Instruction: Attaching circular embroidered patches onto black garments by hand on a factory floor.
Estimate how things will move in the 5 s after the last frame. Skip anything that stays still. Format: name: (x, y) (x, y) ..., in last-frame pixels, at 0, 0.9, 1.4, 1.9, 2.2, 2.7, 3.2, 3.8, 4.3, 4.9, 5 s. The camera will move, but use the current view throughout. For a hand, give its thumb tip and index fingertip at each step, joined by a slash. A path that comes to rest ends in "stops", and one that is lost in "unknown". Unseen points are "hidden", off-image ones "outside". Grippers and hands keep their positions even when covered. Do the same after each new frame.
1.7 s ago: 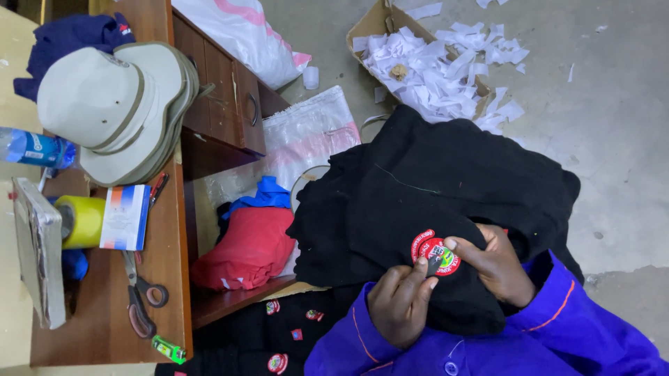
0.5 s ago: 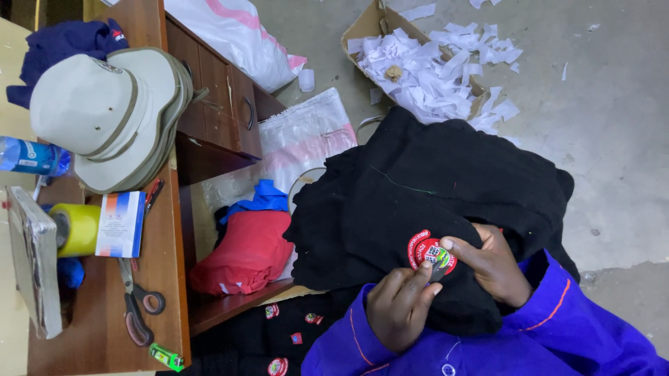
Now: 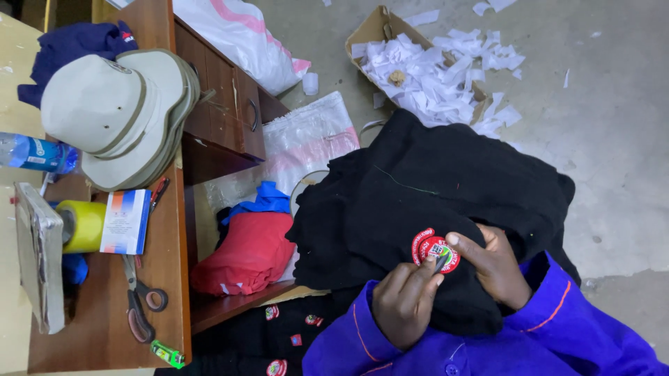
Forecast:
purple thread snips: (438, 264) (414, 273) (401, 278) (425, 266) (428, 264) (431, 268) (431, 268) (430, 268) (429, 265) (425, 274) (431, 283)
left hand: (437, 279)/(434, 260) (373, 259)/(370, 237) (416, 281)/(403, 247) (430, 282)/(419, 251) (431, 280)/(422, 247) (434, 282)/(426, 251) (433, 282)/(425, 251) (435, 281)/(424, 250) (426, 280)/(423, 251) (426, 283)/(421, 253) (426, 291)/(428, 263)
right hand: (454, 239)/(453, 250) (476, 300)/(466, 226) (456, 267)/(454, 228) (461, 261)/(458, 236) (459, 261)/(460, 242) (459, 264)/(464, 249) (459, 263)/(464, 250) (456, 263)/(460, 250) (456, 263)/(461, 250) (457, 256)/(459, 243) (457, 257)/(458, 244)

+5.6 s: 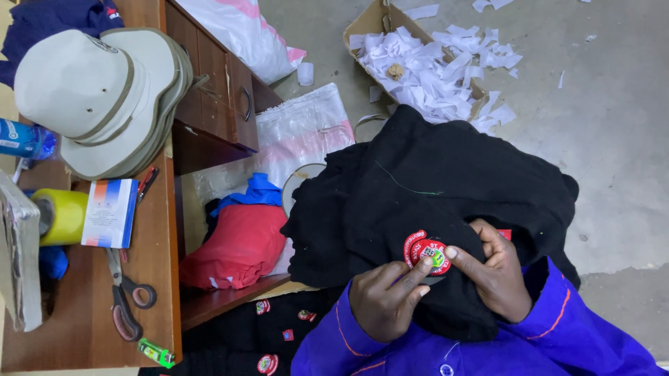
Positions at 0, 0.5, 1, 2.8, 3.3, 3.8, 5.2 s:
purple thread snips: (430, 280) (431, 275) (428, 272) (412, 277) (113, 330) hidden (120, 269)
green lighter: (157, 352) (157, 352) (157, 352) (157, 352) (157, 352) (157, 352) (381, 258)
left hand: (424, 287)/(429, 261) (421, 283)/(430, 262) (421, 280)/(432, 264) (416, 279)/(418, 261) (160, 289)/(134, 287) (131, 248)/(113, 249) (391, 276)/(378, 241)
right hand: (450, 254)/(456, 244) (451, 253)/(454, 241) (450, 253)/(457, 246) (459, 253)/(449, 221) unknown

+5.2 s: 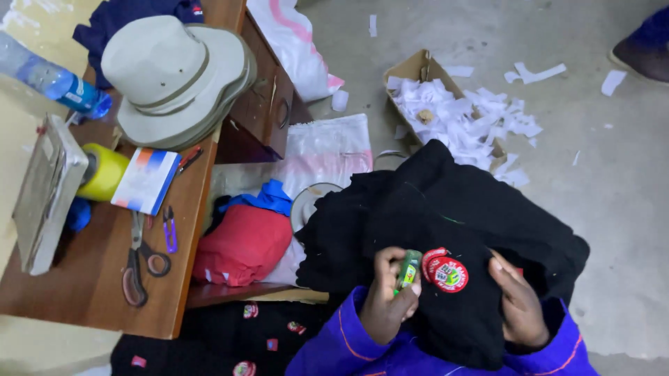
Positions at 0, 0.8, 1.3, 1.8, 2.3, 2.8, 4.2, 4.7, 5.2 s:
black sweater with red round patch: (470, 240) (476, 240) (472, 240) (469, 238) (467, 235) (468, 237) (466, 238) (469, 240) (453, 224)
green lighter: (408, 272) (424, 296) (432, 287) (423, 277) (432, 272) (427, 268) (419, 263) (436, 271) (455, 280)
left hand: (416, 289)/(406, 255) (440, 305)/(433, 290) (430, 290)/(441, 292) (420, 261)/(419, 289) (432, 267)/(425, 289) (423, 256)/(412, 286) (415, 253)/(405, 280) (446, 306)/(446, 301) (450, 295)/(464, 272)
right hand: (494, 265)/(471, 248) (495, 289)/(478, 251) (476, 315)/(475, 252) (478, 314)/(471, 251) (476, 315)/(472, 252) (479, 315)/(471, 251) (484, 316)/(473, 251) (502, 294)/(476, 247) (513, 262)/(479, 277)

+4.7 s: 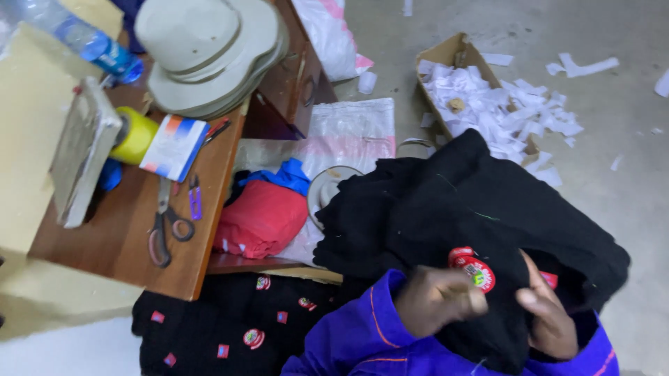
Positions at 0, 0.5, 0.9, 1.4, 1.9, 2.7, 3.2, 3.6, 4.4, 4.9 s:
black sweater with red round patch: (497, 238) (480, 220) (491, 228) (558, 189) (509, 223) (525, 211) (522, 208) (493, 197) (487, 192) (462, 213)
green lighter: (467, 266) (488, 275) (178, 258) (177, 283) stops
white embroidery backing sheet: hidden hidden hidden hidden (457, 255) (502, 260) (471, 247) (470, 256) (463, 279) (511, 258)
left hand: (470, 303)/(469, 298) (474, 292)/(491, 270) (196, 252)/(181, 242) (250, 250)/(260, 237) (428, 258)/(446, 240) (457, 272)/(457, 265) (441, 250)/(443, 242) (450, 251)/(438, 226) (443, 256)/(431, 261) (488, 283)/(479, 275)
right hand: (527, 297)/(502, 247) (542, 266)/(501, 278) (517, 294)/(512, 258) (577, 233)/(574, 214) (489, 273)/(473, 232) (534, 262)/(530, 241) (480, 243)/(484, 209) (486, 243)/(491, 215) (439, 261)/(448, 245) (541, 143)/(537, 139)

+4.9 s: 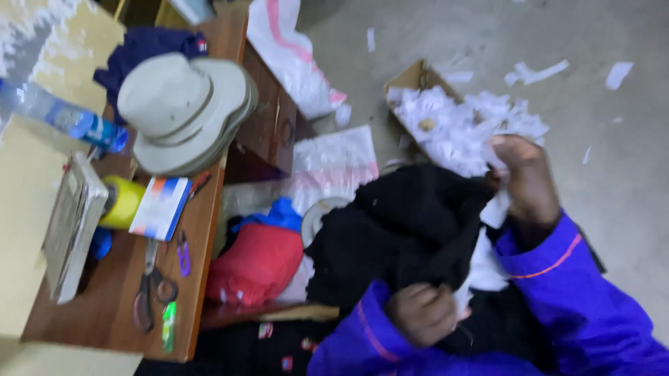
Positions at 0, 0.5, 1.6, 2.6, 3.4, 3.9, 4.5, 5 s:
black sweater with red round patch: (434, 225) (458, 206) (424, 229) (436, 204) (483, 219) (512, 229) (497, 225) (491, 225)
white embroidery backing sheet: (483, 263) (429, 278) (446, 260) (446, 244) (464, 285) (448, 321) (436, 302) (427, 293)
left hand: (461, 289)/(453, 283) (414, 270)/(405, 264) (429, 288)/(431, 281) (433, 241)/(422, 246) (462, 315)/(453, 301) (483, 276)/(485, 278) (451, 270)/(454, 266) (430, 248)/(418, 251)
right hand: (499, 152)/(495, 149) (429, 260)/(409, 251) (438, 170)/(443, 183) (455, 180)/(446, 195) (482, 268)/(486, 281) (497, 288)/(498, 296) (474, 280)/(461, 263) (458, 275)/(455, 273)

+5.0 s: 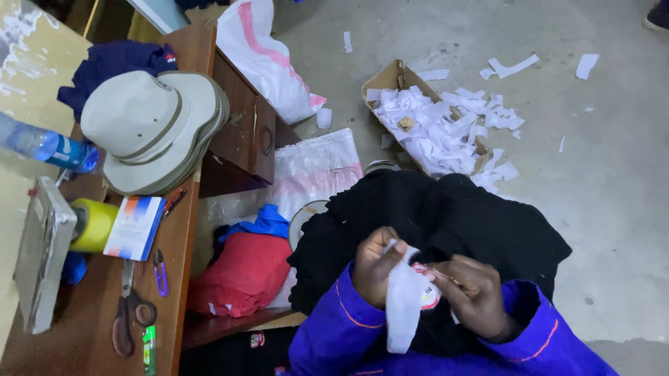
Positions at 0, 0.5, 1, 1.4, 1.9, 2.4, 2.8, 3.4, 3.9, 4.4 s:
black sweater with red round patch: (460, 225) (471, 223) (450, 201) (413, 190) (403, 214) hidden hidden hidden hidden hidden
black sweater with red round patch: hidden hidden hidden hidden hidden (387, 272) (388, 254) (393, 245) (409, 234) (411, 226)
white embroidery backing sheet: (403, 298) (447, 269) (435, 261) (438, 139) hidden hidden hidden hidden hidden hidden
white embroidery backing sheet: hidden hidden hidden hidden hidden hidden (373, 255) (417, 298) (401, 284) (424, 274)
left hand: (404, 252)/(393, 257) (426, 204)/(427, 208) (405, 192)/(428, 208) (425, 255)/(424, 202) (318, 237)/(318, 214) (282, 264)/(267, 259) (376, 300)/(392, 297) (402, 302)/(417, 294) (381, 266)/(377, 255) (412, 297)/(391, 280)
right hand: (433, 277)/(429, 275) (456, 269)/(440, 217) (441, 255)/(429, 236) (457, 133)/(456, 131) (482, 146)/(479, 135) (447, 283)/(451, 246) (407, 305)/(399, 285) (448, 306)/(433, 306) (439, 289)/(430, 272) (450, 256)/(450, 259)

